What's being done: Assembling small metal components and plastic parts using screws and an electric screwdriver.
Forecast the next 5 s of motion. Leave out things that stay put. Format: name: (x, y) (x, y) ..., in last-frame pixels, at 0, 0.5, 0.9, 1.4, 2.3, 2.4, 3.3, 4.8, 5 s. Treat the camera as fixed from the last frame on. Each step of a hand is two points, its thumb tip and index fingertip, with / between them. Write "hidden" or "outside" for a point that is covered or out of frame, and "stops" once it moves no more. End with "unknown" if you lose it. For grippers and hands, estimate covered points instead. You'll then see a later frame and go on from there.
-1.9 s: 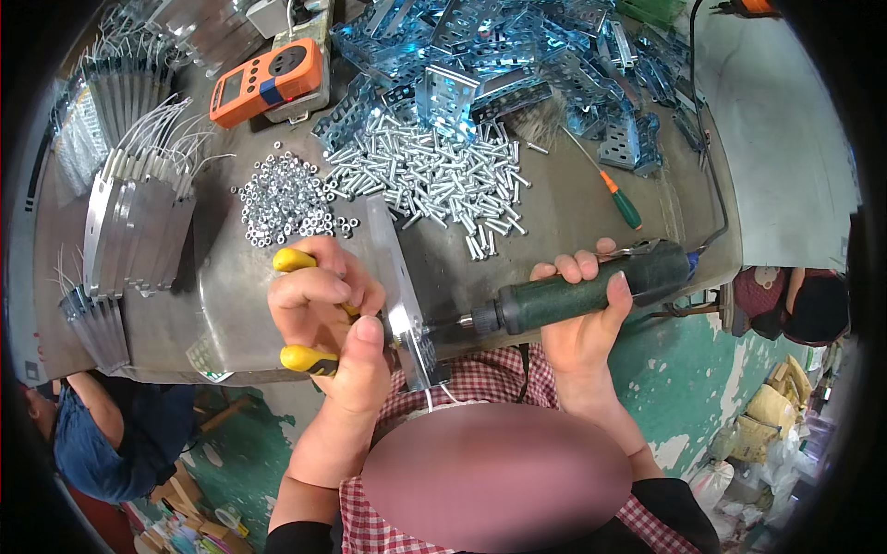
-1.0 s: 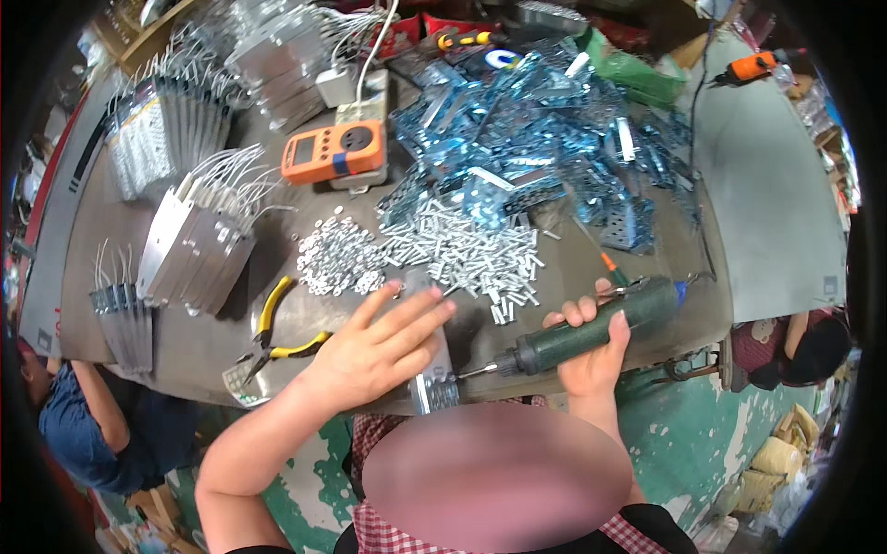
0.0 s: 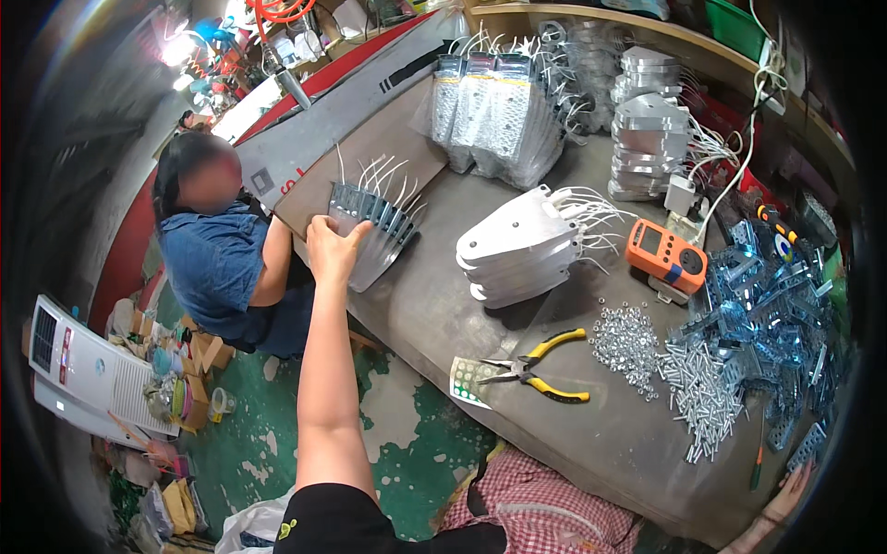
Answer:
dark green electric screwdriver: (770, 487) (792, 478) stops
tapered metal plate with white wires: (510, 229) (521, 221) (587, 309) (655, 425) (633, 499) (620, 484) (615, 488) (599, 485) (603, 494)
blue perforated metal bracket: (807, 450) (633, 457) (645, 464) (623, 468) (644, 484) (631, 476) (643, 451) (630, 452) (633, 465)
silver screw: hidden hidden hidden hidden hidden hidden (675, 455) (634, 475) (638, 489)
left hand: (362, 226)/(326, 223) (519, 232)/(516, 182) (590, 333)/(585, 239) (651, 432)/(677, 369) (628, 503)/(663, 457) (610, 501)/(632, 466) (640, 458)/(646, 465) (614, 476)/(612, 470) (614, 484)/(616, 479)
right hand: (798, 471)/(808, 461) (656, 467)/(653, 442) (640, 472)/(656, 444) (623, 476)/(663, 428) (646, 500)/(677, 468) (664, 490)/(696, 461) (671, 462)/(686, 450) (640, 482)/(650, 479) (631, 493)/(652, 474)

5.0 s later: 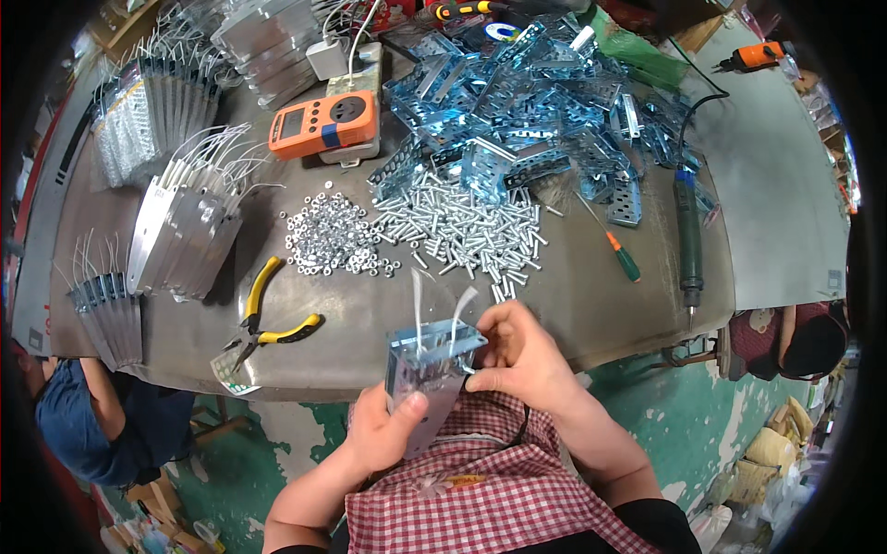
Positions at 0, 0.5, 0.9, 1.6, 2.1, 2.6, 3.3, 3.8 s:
small green and orange screwdriver: (614, 242) (614, 242) (614, 242) (614, 242) (614, 242) (572, 375) (487, 401) (482, 442)
tapered metal plate with white wires: (430, 399) (426, 391) (428, 399) (431, 393) (430, 405) (432, 396) (450, 388) (408, 349)
blue perforated metal bracket: (434, 352) (424, 327) (429, 326) (435, 339) (430, 343) (431, 331) (460, 350) (389, 288)
silver screw: (467, 370) (437, 348) hidden hidden (447, 373) (446, 353) hidden hidden
silver screw: hidden (541, 263) (403, 369) (429, 371) hidden hidden hidden hidden
left hand: (419, 389)/(433, 375) (402, 351)/(437, 341) (415, 366)/(424, 339) (436, 382)/(427, 347) (404, 367)/(434, 348) (413, 360)/(436, 340) (456, 384)/(446, 351) (376, 324)/(374, 298)
right hand: (460, 379)/(471, 345) (541, 277)/(550, 270) (426, 373)/(421, 359) (444, 373)/(435, 368) (560, 256)/(566, 240) (553, 358)/(541, 334) (494, 422)/(490, 390) (533, 457)/(496, 424)

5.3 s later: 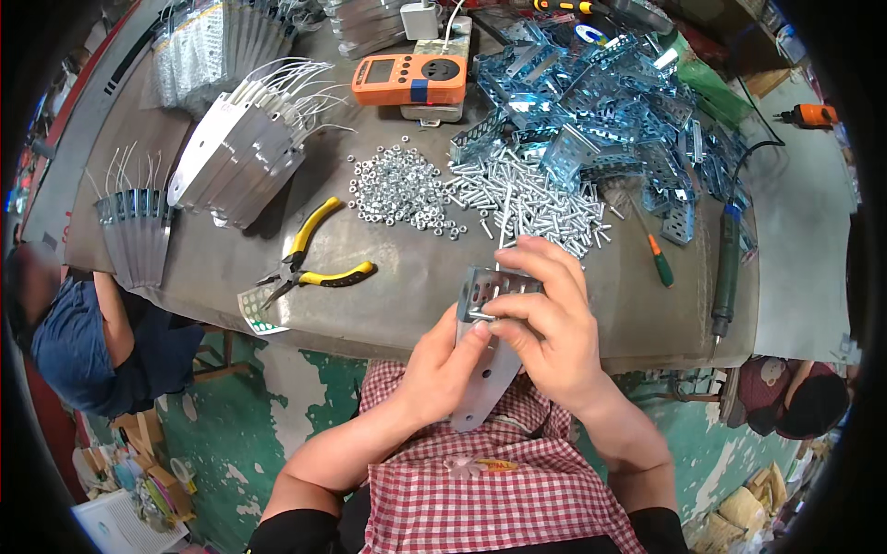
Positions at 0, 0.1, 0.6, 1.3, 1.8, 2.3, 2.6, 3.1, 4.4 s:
dark green electric screwdriver: (726, 270) (726, 270) (726, 270) (726, 270) (726, 270) (726, 270) (726, 270) (726, 270) (646, 330)
blue perforated metal bracket: (496, 292) (498, 293) (505, 315) (504, 318) (501, 309) (497, 306) (490, 303) (485, 308) (500, 309)
silver screw: (482, 316) (484, 320) (500, 339) (499, 342) (513, 336) (501, 341) (501, 326) hidden (509, 333)
left hand: (476, 328)/(489, 300) (478, 330)/(486, 298) (497, 348)/(494, 312) (501, 357)/(482, 308) (500, 360)/(470, 306) (494, 349)/(490, 287) (493, 341)/(485, 281) (488, 343)/(477, 282) (502, 345)/(489, 284)
right hand: (496, 328)/(503, 306) (495, 335)/(504, 316) (505, 348)/(510, 330) (509, 354)/(503, 342) (526, 334)/(518, 331) (515, 335)/(504, 331) (513, 321)/(502, 319) (710, 267)/(730, 253) (708, 323)/(688, 285)

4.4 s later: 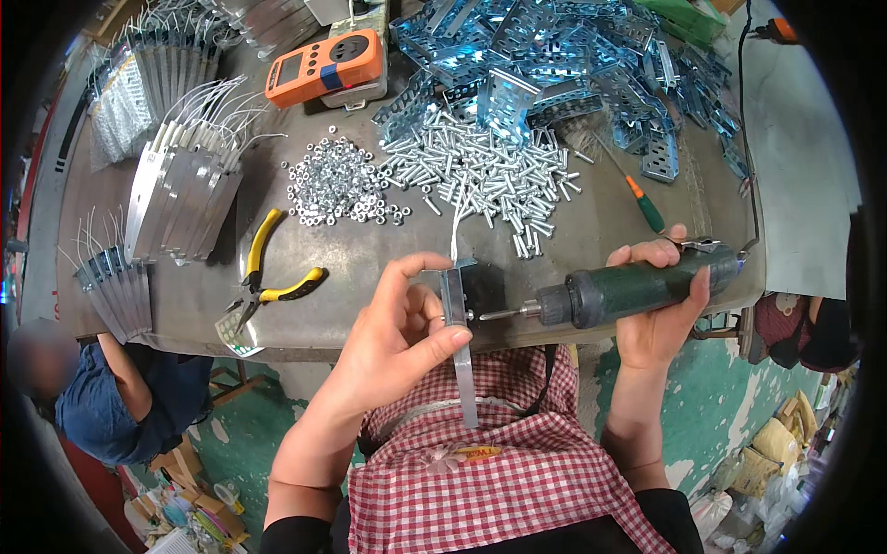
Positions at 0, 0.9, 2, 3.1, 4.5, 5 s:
dark green electric screwdriver: (635, 288) (624, 283) hidden (616, 278) (613, 268) (621, 278)
tapered metal plate with white wires: (462, 357) (456, 358) hidden (463, 353) (457, 355) (450, 276)
blue perforated metal bracket: (456, 292) (445, 293) hidden (452, 288) (432, 292) (470, 348)
left hand: (464, 333)/(441, 267) (458, 333)/(434, 266) (370, 301)/(378, 277) (430, 330)/(433, 313) (443, 346)/(436, 322) (446, 348)/(453, 308)

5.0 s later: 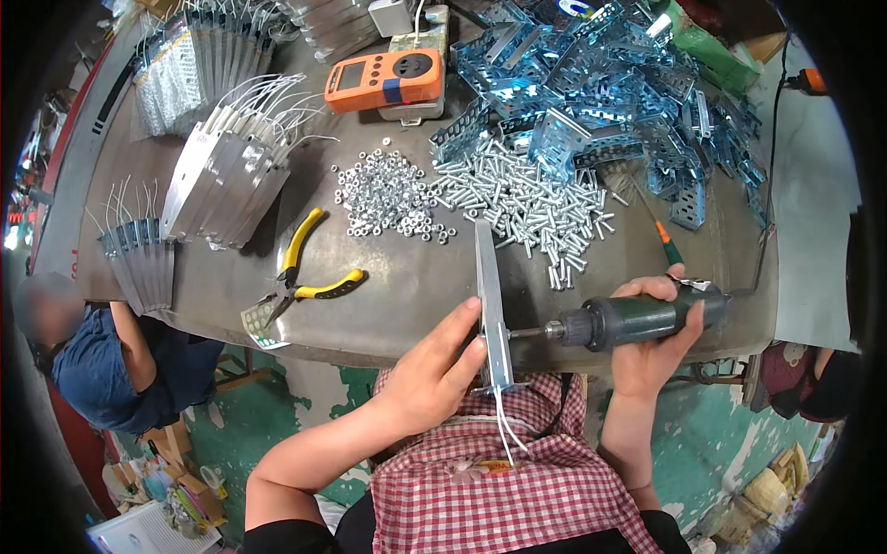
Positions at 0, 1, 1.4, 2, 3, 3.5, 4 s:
yellow-handled pliers: (294, 284) (294, 284) (294, 284) (437, 329) (471, 347) (454, 318) (416, 316)
dark green electric screwdriver: (643, 317) (638, 334) (639, 336) (636, 330) (638, 328) (644, 330) (643, 339)
tapered metal plate with white wires: (489, 298) (491, 296) (494, 294) (488, 295) (489, 276) (498, 289) (480, 291)
left hand: (474, 365)/(490, 328) (466, 358)/(457, 346) (384, 303)/(364, 276) (483, 359)/(485, 269) (525, 362)/(529, 325) (496, 331)/(499, 302) (478, 318)/(463, 316)
right hand: (705, 310)/(683, 269) (696, 328)/(677, 291) (695, 326)/(675, 290) (694, 323)/(675, 283) (696, 328)/(684, 288) (701, 322)/(683, 282) (687, 333)/(670, 295)

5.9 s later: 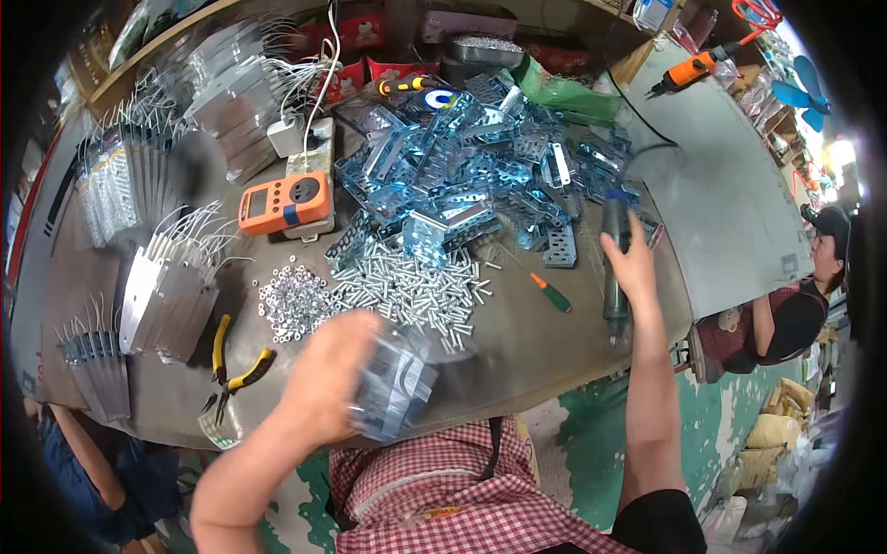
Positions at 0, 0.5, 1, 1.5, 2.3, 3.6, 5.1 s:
dark green electric screwdriver: (617, 266) (611, 273) (604, 280) stops
tapered metal plate with white wires: (402, 374) (73, 403) (71, 405) (72, 393) stops
blue perforated metal bracket: (388, 402) (59, 383) (57, 383) (59, 365) stops
tapered metal plate with white wires: (137, 294) (137, 294) (137, 294) (154, 332) (406, 429) (390, 440) (388, 451)
blue perforated metal bracket: hidden (602, 223) (432, 374) (379, 411) (412, 418) (374, 400) (370, 396)
left hand: (378, 391)/(395, 351) (81, 371)/(53, 379) (86, 363)/(59, 359) (194, 339)/(121, 266) (407, 453)/(403, 416) (383, 427)/(390, 420) (372, 422)/(375, 396)
right hand: (612, 235)/(629, 216) (615, 233)/(617, 229) (467, 378)/(448, 359) (415, 429)/(385, 397) (419, 439)/(405, 385) (426, 415)/(422, 402) (384, 420)/(379, 404)

